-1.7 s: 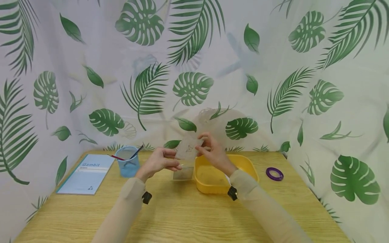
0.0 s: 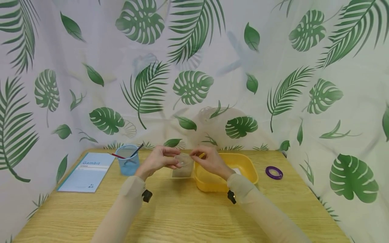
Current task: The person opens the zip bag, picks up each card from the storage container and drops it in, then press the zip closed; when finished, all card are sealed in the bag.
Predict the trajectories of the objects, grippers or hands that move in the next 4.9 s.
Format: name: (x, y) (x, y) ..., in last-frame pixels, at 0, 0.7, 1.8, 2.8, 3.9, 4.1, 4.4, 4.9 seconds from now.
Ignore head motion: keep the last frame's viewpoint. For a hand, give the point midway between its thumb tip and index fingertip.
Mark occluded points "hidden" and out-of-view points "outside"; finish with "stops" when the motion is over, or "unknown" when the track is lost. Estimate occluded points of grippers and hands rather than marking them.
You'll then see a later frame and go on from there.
right hand: (197, 153) (200, 153) (226, 159) (231, 171) (232, 171) (232, 170) (231, 169) (229, 159)

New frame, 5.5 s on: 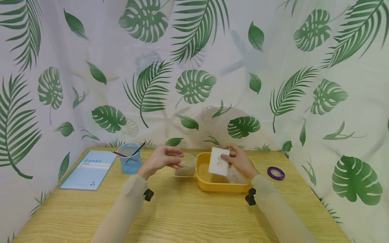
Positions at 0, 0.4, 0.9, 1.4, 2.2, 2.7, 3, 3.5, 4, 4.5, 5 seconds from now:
white illustrated card: (219, 161) (212, 150) (210, 142) (199, 142) (190, 146) (188, 153) (187, 156) (188, 157) (186, 161) (185, 166) (185, 167)
right hand: (226, 150) (224, 141) (222, 135) (213, 135) (203, 139) (200, 141) (199, 144) (199, 145) (199, 149) (199, 152) (203, 152)

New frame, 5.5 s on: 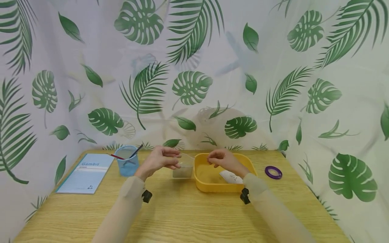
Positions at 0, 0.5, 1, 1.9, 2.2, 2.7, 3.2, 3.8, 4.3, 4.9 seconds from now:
white illustrated card: (232, 177) (232, 177) (232, 177) (230, 174) (231, 173) (219, 169) (207, 162) (205, 153) (201, 146) (188, 145)
right hand: (213, 156) (227, 161) (229, 168) (231, 168) (230, 163) (223, 155) (216, 150) (216, 143) (213, 137) (202, 138)

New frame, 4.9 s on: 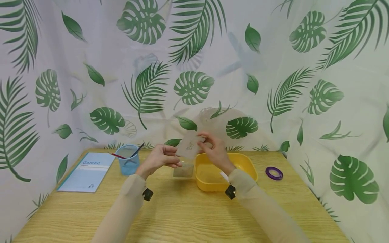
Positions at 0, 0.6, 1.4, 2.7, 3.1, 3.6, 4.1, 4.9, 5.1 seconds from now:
white illustrated card: (190, 145) (187, 153) (184, 162) (184, 169) stops
right hand: (203, 138) (198, 142) (196, 150) (220, 161) (228, 164) (230, 168) (231, 170) (229, 159) (229, 156)

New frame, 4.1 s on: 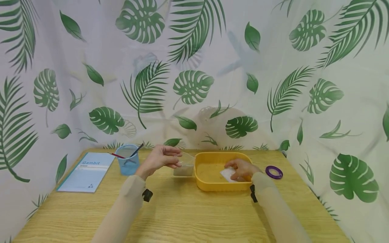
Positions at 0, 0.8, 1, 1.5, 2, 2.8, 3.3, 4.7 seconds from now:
white illustrated card: (231, 175) (230, 172) (226, 169) (218, 160) (208, 153) (198, 143) (194, 138) (186, 156)
right hand: (231, 169) (229, 158) (228, 156) (223, 148) (218, 143) (212, 135) (209, 133) (197, 146)

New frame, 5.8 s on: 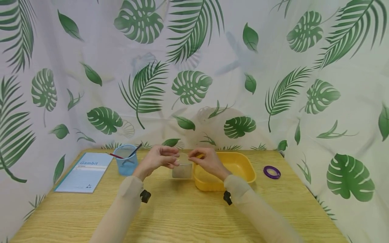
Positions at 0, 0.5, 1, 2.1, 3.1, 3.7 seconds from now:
clear plastic zip bag: (182, 166) (183, 171) (181, 171) (181, 173) (178, 176) (171, 177)
white illustrated card: (182, 169) (183, 175) (181, 175) (181, 177) (177, 181) (171, 180)
left hand: (185, 152) (182, 154) (183, 154) (188, 156) (182, 156) (177, 161)

